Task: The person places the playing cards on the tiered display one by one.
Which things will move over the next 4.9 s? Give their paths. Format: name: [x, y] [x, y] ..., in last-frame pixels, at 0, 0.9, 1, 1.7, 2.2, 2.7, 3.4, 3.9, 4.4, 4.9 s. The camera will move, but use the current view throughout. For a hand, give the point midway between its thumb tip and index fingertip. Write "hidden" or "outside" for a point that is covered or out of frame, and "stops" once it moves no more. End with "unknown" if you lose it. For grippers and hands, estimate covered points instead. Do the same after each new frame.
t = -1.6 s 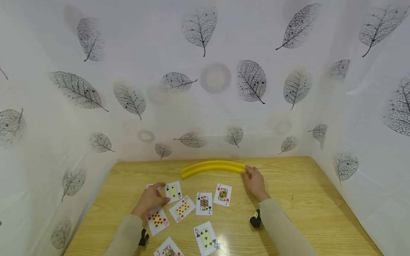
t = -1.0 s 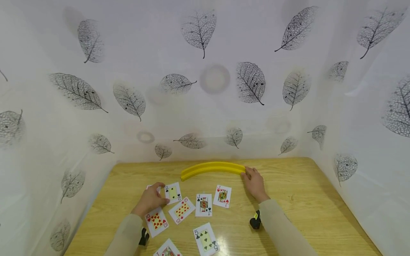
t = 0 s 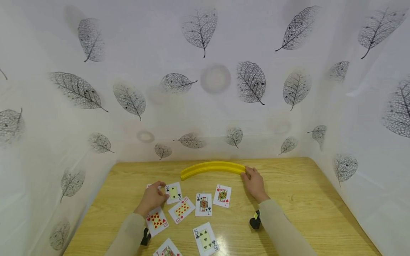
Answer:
black two playing card: [174, 193] [174, 193] [175, 193] [180, 183] [185, 176] [192, 173] [202, 168] [214, 167] [221, 163] [228, 160]
left hand: [166, 191] [165, 186] [165, 185] [170, 175] [176, 172] [183, 171] [197, 164] [207, 162] [216, 159] [223, 156]

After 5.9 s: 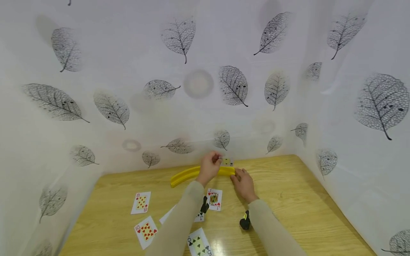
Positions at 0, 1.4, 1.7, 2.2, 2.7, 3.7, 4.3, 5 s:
left hand: [222, 159] [222, 160] [222, 160] [221, 160] [215, 161] [188, 167] [162, 179] [138, 196]

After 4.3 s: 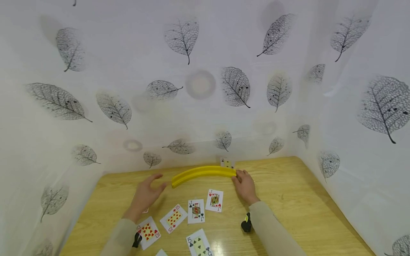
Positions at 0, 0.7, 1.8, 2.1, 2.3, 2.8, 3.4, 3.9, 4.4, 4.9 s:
ten of diamonds playing card: [145, 210] [145, 210] [141, 202] stops
left hand: [164, 180] [139, 196] [140, 201] stops

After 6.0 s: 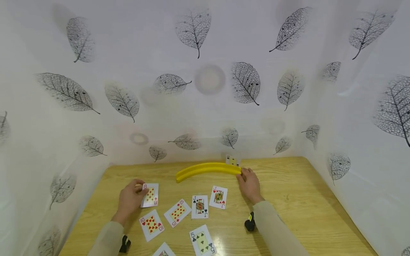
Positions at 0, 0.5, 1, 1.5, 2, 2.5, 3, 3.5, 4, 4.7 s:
ten of diamonds playing card: [150, 195] [157, 187] [170, 179] [185, 176] [194, 174] [206, 171] [217, 167] [224, 166] [227, 166] [232, 166]
left hand: [145, 187] [152, 184] [166, 177] [182, 171] [190, 168] [202, 167] [213, 165] [219, 164] [224, 163] [228, 163]

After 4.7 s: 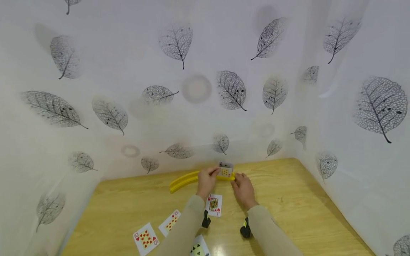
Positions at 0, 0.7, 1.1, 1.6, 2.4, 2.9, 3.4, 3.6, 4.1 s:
left hand: [220, 169] [220, 171] [220, 170] [218, 171] [202, 174] [184, 186] [161, 202] [153, 211] [141, 233]

